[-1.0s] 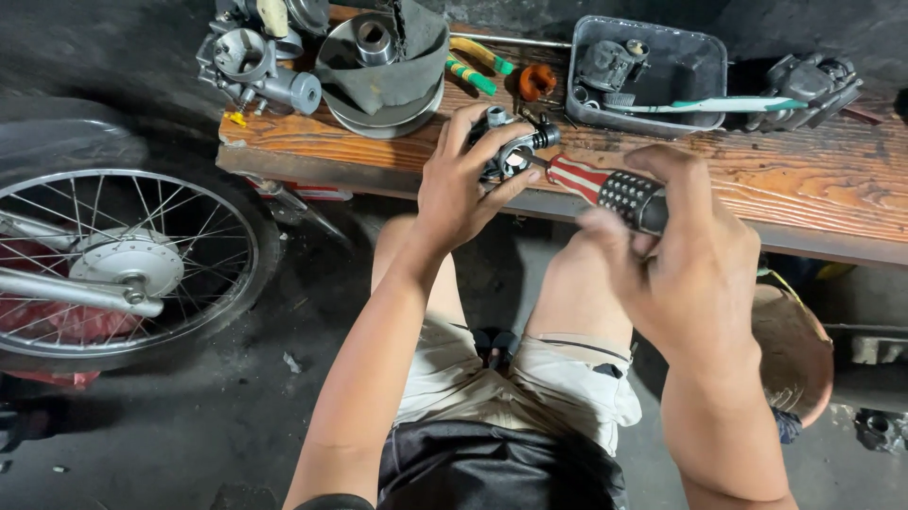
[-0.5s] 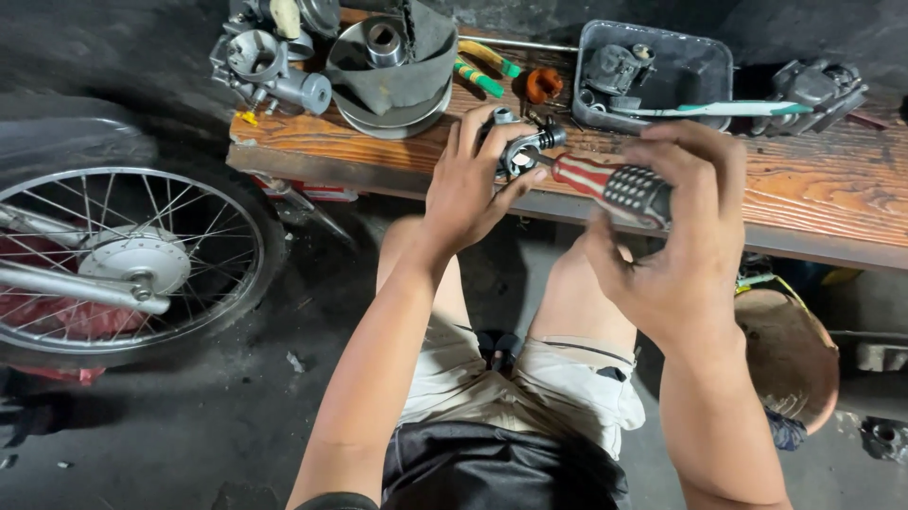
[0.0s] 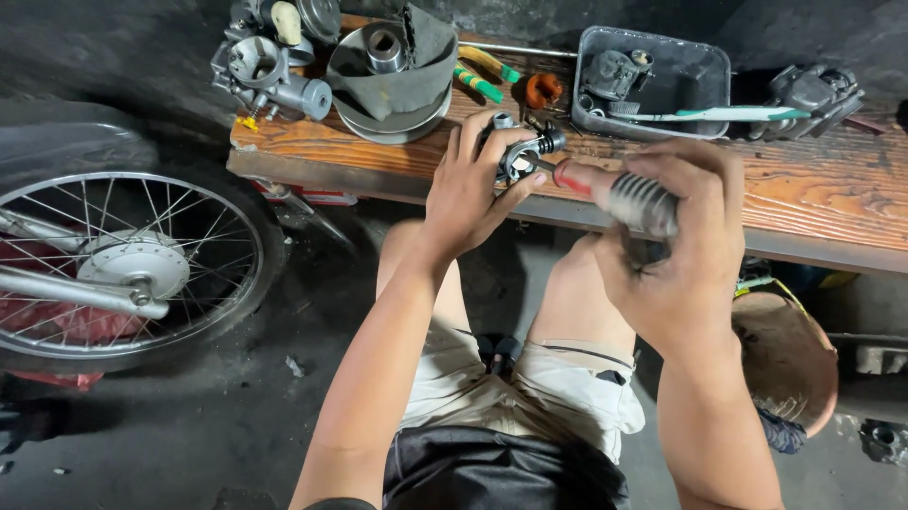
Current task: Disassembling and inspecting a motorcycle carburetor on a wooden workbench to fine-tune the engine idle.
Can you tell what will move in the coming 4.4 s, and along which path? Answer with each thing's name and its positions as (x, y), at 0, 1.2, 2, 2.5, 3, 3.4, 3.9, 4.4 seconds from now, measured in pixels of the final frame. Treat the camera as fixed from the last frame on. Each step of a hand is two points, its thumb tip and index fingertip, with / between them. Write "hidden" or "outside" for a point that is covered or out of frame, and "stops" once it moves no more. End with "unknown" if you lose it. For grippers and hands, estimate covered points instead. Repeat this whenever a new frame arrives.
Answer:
stars-and-stripes handled screwdriver: (607, 190) (670, 196) (654, 167) (683, 176) stops
right hand: (617, 228)/(641, 162) (643, 215)/(716, 175) (656, 195)/(661, 168) (523, 170)/(522, 155) (522, 162)/(536, 163) (512, 160)/(536, 163) (531, 153)/(544, 159) (532, 155)/(534, 158)

